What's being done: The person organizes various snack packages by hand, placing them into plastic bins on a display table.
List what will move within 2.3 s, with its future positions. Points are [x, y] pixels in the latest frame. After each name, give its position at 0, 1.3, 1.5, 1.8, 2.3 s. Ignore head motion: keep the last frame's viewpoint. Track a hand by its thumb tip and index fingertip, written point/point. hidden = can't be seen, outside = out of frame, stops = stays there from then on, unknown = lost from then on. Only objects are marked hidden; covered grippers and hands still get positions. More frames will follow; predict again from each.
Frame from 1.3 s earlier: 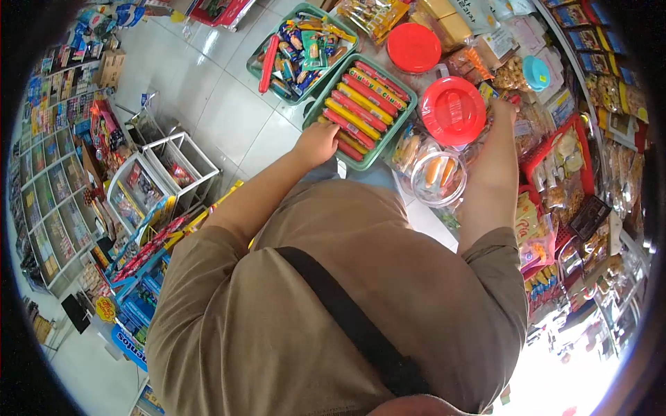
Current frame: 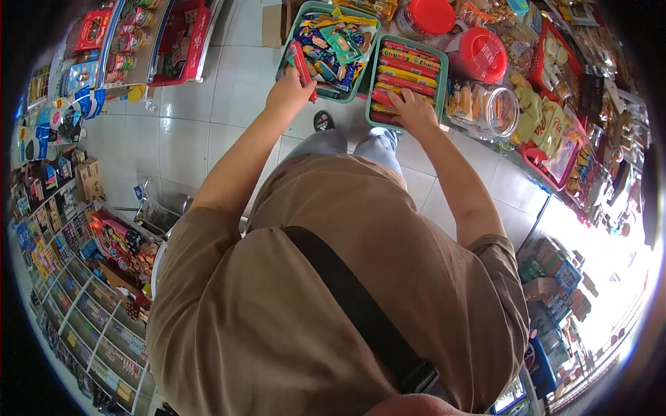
red wrapped sausage stick: [303, 70] [444, 81] [424, 53] [407, 69] [422, 82]
left hand: [315, 85]/[301, 78] [409, 124]/[406, 121] [406, 126]/[404, 120] [358, 125]/[354, 116] [366, 115]/[367, 103]
right hand: [398, 117]/[390, 92] [435, 98]/[442, 77] [425, 75]/[426, 52] [417, 85]/[422, 58] [443, 148]/[448, 130]

